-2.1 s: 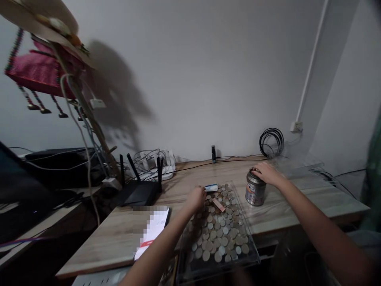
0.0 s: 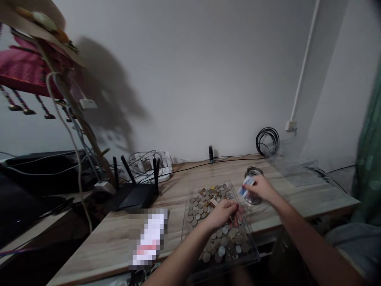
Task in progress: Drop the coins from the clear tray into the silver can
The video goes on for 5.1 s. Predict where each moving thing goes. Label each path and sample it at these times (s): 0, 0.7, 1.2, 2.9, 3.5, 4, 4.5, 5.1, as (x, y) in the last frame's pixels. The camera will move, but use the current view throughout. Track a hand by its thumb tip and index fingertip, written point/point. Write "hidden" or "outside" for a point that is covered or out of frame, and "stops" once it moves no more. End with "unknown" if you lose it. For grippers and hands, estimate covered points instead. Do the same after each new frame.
folded blue banknote: (246, 186) (257, 167) (258, 168) hidden hidden hidden hidden hidden
folded pink banknote: (215, 203) hidden hidden (241, 192) (256, 165) (256, 166) (252, 164) hidden
left hand: (241, 203)/(241, 213) (243, 180)/(245, 180) (254, 172)/(254, 171) (241, 189)/(242, 189) (243, 186)/(244, 185) (235, 187)/(238, 189) (250, 163)/(252, 154) (249, 164)/(258, 162)
right hand: (243, 184)/(246, 187) (254, 167)/(257, 170) (258, 172)/(256, 170) (241, 187)/(241, 197) (253, 172)/(257, 175) (253, 170)/(256, 170) (253, 168)/(251, 167) (254, 168)/(253, 169)

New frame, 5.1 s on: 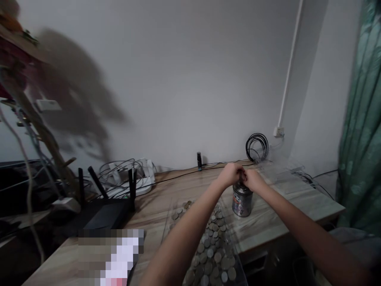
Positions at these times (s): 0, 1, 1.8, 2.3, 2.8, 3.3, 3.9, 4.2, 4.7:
silver coin: hidden hidden hidden hidden (216, 242) (220, 211) hidden hidden hidden
left hand: (238, 174)/(246, 172) (189, 221)/(192, 218) outside/(195, 260) (203, 266)/(207, 261) (217, 232)/(220, 229) (217, 213)/(216, 207) (211, 198)/(220, 199) (221, 210)/(226, 210) (206, 235)/(209, 233)
right hand: (243, 178)/(242, 179) (207, 244)/(201, 232) (235, 275)/(216, 258) (238, 277)/(235, 282) (218, 218)/(219, 218) (229, 195)/(227, 193) unknown

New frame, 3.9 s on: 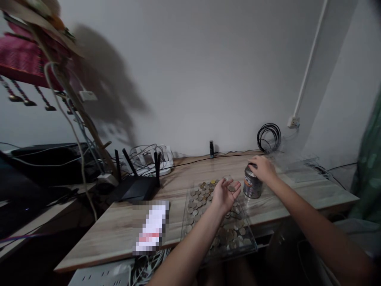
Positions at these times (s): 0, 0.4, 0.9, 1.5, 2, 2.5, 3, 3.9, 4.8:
left hand: (225, 178)/(234, 180) (234, 188)/(238, 190) (220, 209)/(222, 208) (218, 198)/(218, 199) (218, 201)/(218, 201) (217, 202)/(217, 205) (216, 197)/(217, 200) (247, 167)/(249, 168) (215, 199)/(218, 198)

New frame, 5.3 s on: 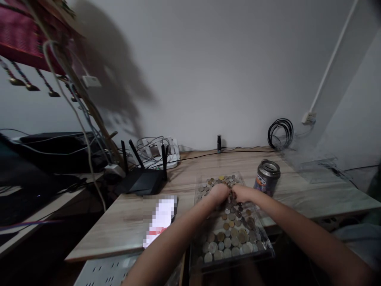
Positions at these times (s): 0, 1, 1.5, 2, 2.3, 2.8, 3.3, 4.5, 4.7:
silver can: (267, 178) (287, 177) (284, 173) (265, 178) (262, 182) stops
shiny silver coin: hidden (254, 185) (280, 173) (260, 185) (256, 184) (237, 180) (230, 181) hidden hidden
left hand: (233, 185)/(234, 186) (255, 183)/(253, 186) (284, 170)/(283, 170) (261, 188)/(260, 186) (256, 185)/(255, 186) (239, 180)/(236, 182) (231, 181)/(229, 183) (240, 184)/(240, 182) (238, 179)/(243, 181)
right hand: (236, 201)/(232, 202) (304, 169)/(304, 170) (294, 169)/(290, 166) (274, 177)/(268, 167) (271, 182)/(262, 173) (259, 165)/(262, 166) (259, 164)/(262, 164) (263, 166)/(262, 166) (252, 178)/(248, 175)

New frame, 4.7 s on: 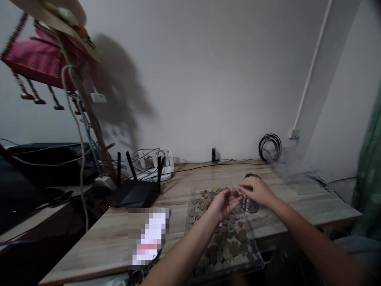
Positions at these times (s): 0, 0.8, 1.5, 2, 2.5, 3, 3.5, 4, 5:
left hand: (230, 189)/(235, 191) (221, 211)/(221, 203) (219, 222)/(219, 221) (219, 196)/(224, 194) (215, 192)/(225, 194) (224, 216)/(225, 216) (215, 224)/(218, 221) (216, 217)/(215, 215) (214, 221)/(211, 216)
right hand: (242, 188)/(239, 185) (239, 186)/(236, 187) (224, 225)/(223, 223) (222, 189)/(223, 190) (244, 180)/(243, 179) (253, 178)/(254, 180) (248, 182)/(246, 180) (227, 221)/(223, 218) (246, 243)/(235, 234)

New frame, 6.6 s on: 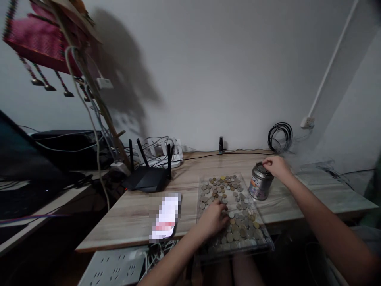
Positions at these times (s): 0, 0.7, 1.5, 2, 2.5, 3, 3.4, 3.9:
left hand: (227, 217)/(228, 211) (227, 215)/(227, 213) (226, 219)/(227, 214) (229, 193)/(235, 197) (228, 191)/(237, 194) (231, 188)/(244, 191) (233, 235)/(235, 227) (233, 237)/(237, 228)
right hand: (265, 164)/(263, 165) (265, 167)/(264, 164) (248, 236)/(243, 227) (237, 206)/(234, 208) (264, 166)/(265, 167) (253, 174)/(249, 176) (265, 165)/(265, 167) (248, 240)/(242, 235)

